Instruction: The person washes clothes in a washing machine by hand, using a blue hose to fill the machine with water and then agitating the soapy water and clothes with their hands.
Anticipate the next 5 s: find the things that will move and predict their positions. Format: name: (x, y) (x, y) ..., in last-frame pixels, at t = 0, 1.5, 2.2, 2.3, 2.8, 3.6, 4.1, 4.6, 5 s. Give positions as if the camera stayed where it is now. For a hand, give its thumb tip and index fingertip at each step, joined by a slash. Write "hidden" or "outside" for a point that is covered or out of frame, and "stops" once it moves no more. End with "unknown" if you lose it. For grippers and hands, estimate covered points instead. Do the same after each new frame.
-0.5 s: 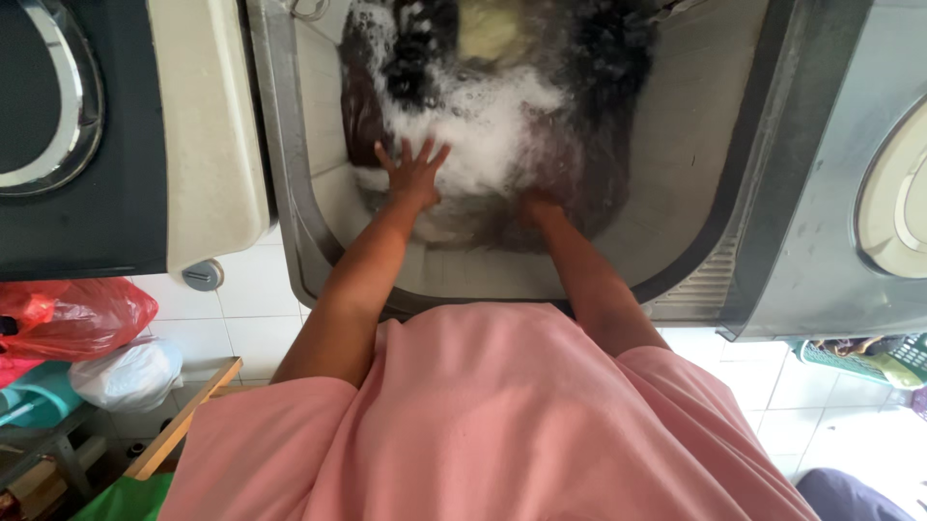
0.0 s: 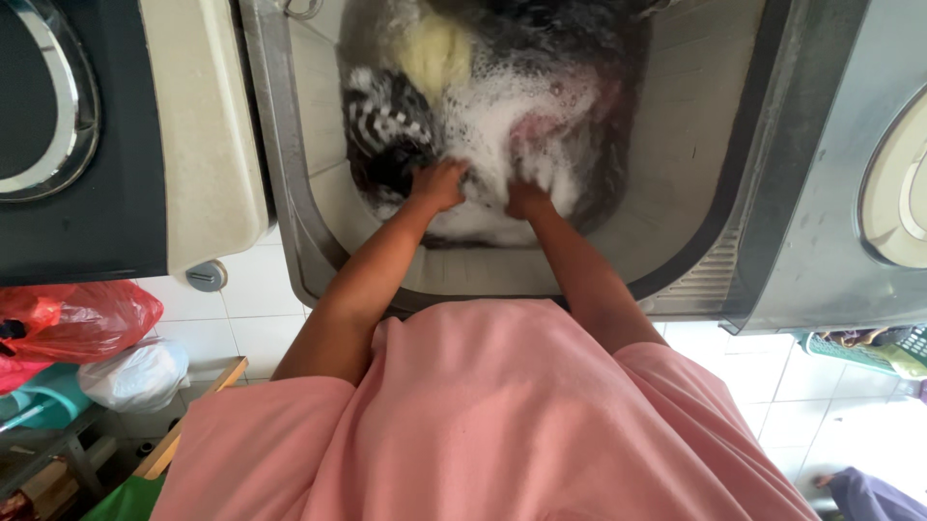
red and white striped garment: (547, 123) (518, 39) (536, 67) (540, 76) (522, 137) (458, 102) (529, 93) (488, 165) (435, 120)
pale yellow garment: (433, 55) (433, 55) (433, 55) (433, 55) (433, 55) (498, 172) (429, 95) (429, 95) (488, 200)
black and white striped garment: (388, 123) (444, 183) (411, 166) (411, 166) (411, 166) (428, 165) (439, 164) hidden hidden
left hand: (462, 199)/(467, 166) (454, 250)/(464, 206) (484, 246)/(481, 211) (481, 257)/(481, 221) (481, 203)/(479, 150) (489, 225)/(494, 165) (483, 237)/(488, 180) (478, 216)/(479, 153) (471, 239)/(477, 181)
right hand: (509, 210)/(510, 184) (509, 195)/(519, 188) (509, 181)/(514, 177) (510, 153)/(516, 143) (503, 193)/(513, 164) (504, 167)/(506, 152) (524, 163)/(530, 139) (489, 187)/(511, 164) (536, 156)/(553, 130)

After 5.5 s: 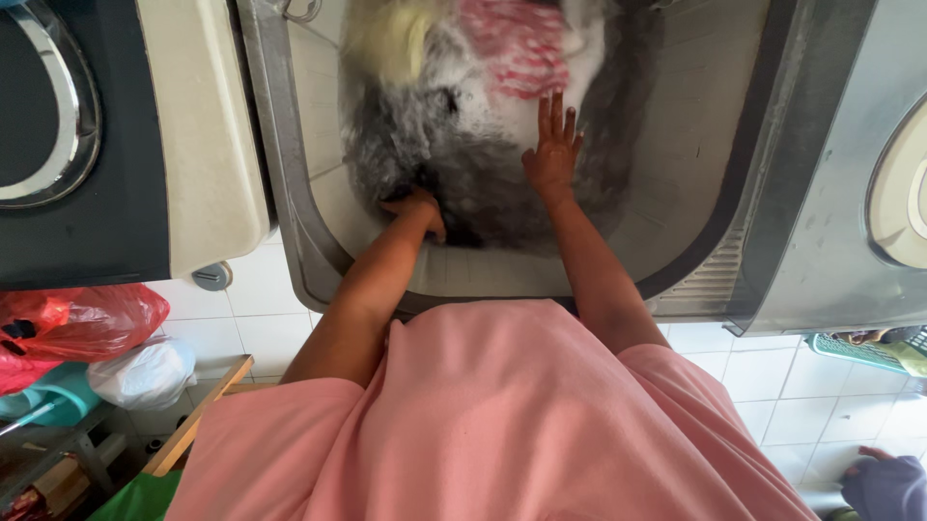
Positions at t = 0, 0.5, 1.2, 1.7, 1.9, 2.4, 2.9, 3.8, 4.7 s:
red and white striped garment: (517, 46) (517, 46) (531, 151) (492, 180) (484, 171) (462, 171) (484, 158) hidden hidden
white cloth: hidden hidden (463, 159) (406, 187) (394, 171) (393, 145) (393, 145) hidden hidden
left hand: (442, 244)/(427, 195) (500, 216)/(507, 145) (474, 233)/(476, 171) (459, 245)/(446, 219) (457, 240)/(439, 214) (488, 228)/(484, 170) (460, 238)/(468, 195) (455, 212)/(460, 153) (439, 200)/(444, 142)
right hand: (530, 155)/(544, 97) (500, 198)/(503, 180) (543, 166)/(564, 139) (533, 148)/(546, 148) (512, 153)/(528, 122) (503, 178)/(508, 154) (507, 189)/(531, 158) (508, 210)/(521, 171) (523, 183)/(520, 144)

